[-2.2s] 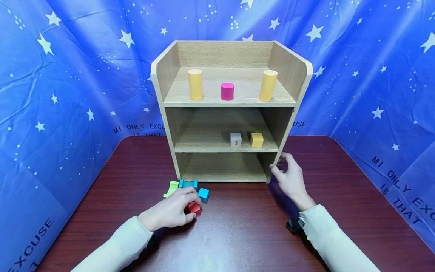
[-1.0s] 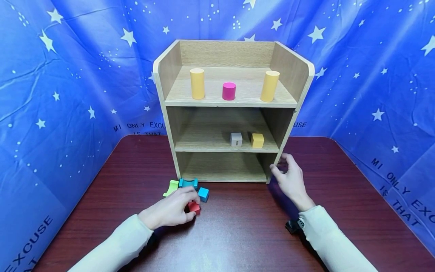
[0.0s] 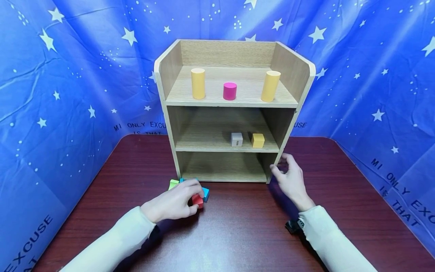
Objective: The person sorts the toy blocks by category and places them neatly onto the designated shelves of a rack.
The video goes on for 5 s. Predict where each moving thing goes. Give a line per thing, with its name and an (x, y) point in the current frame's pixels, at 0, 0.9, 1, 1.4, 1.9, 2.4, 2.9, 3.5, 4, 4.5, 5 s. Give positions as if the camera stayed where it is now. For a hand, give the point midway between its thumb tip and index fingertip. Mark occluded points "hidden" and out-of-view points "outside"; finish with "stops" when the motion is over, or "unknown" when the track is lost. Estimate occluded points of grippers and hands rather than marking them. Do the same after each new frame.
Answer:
red cube block: (198, 201) (200, 188) (200, 186) (202, 180) (204, 170) (207, 161) (210, 153) (213, 146) (216, 141) stops
left hand: (201, 205) (204, 190) (204, 189) (205, 183) (208, 173) (212, 164) (216, 155) (218, 147) (222, 142) stops

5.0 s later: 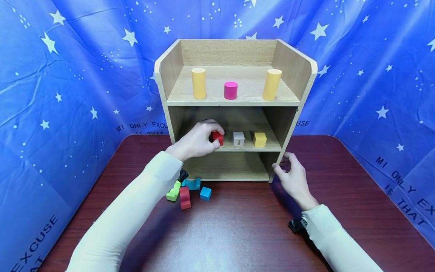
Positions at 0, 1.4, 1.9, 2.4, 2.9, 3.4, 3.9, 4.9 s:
left hand: (224, 138) (221, 139) (217, 145) (213, 153) (211, 163) (209, 174) (210, 182) (210, 189)

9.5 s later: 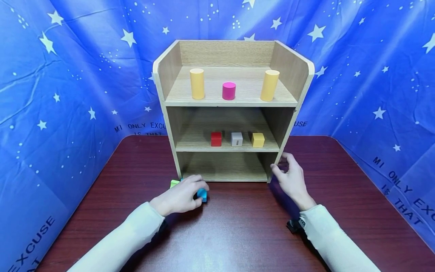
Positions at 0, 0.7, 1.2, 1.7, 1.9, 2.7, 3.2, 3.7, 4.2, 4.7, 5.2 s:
blue cube block: (202, 195) (198, 191) (194, 188) (193, 182) (193, 179) (194, 165) (196, 153) (195, 144) (198, 141) stops
left hand: (207, 196) (203, 192) (199, 190) (197, 185) (197, 182) (199, 167) (200, 154) (201, 144) (203, 139) stops

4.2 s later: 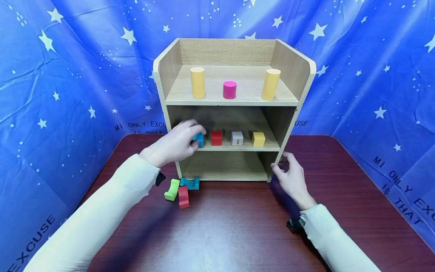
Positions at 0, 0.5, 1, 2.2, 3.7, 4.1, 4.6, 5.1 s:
left hand: (204, 138) (204, 137) (204, 137) (207, 139) (198, 173) (193, 178) (187, 182) (182, 183)

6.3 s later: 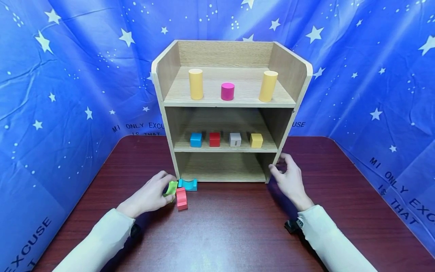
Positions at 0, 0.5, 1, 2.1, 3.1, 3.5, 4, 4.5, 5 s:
lime green arch block: (171, 189) (171, 189) (170, 189) (170, 189) (174, 184) (182, 185) (195, 183) (209, 181) (219, 177)
left hand: (178, 190) (178, 190) (177, 191) (175, 191) (180, 185) (187, 186) (199, 186) (212, 182) (221, 179)

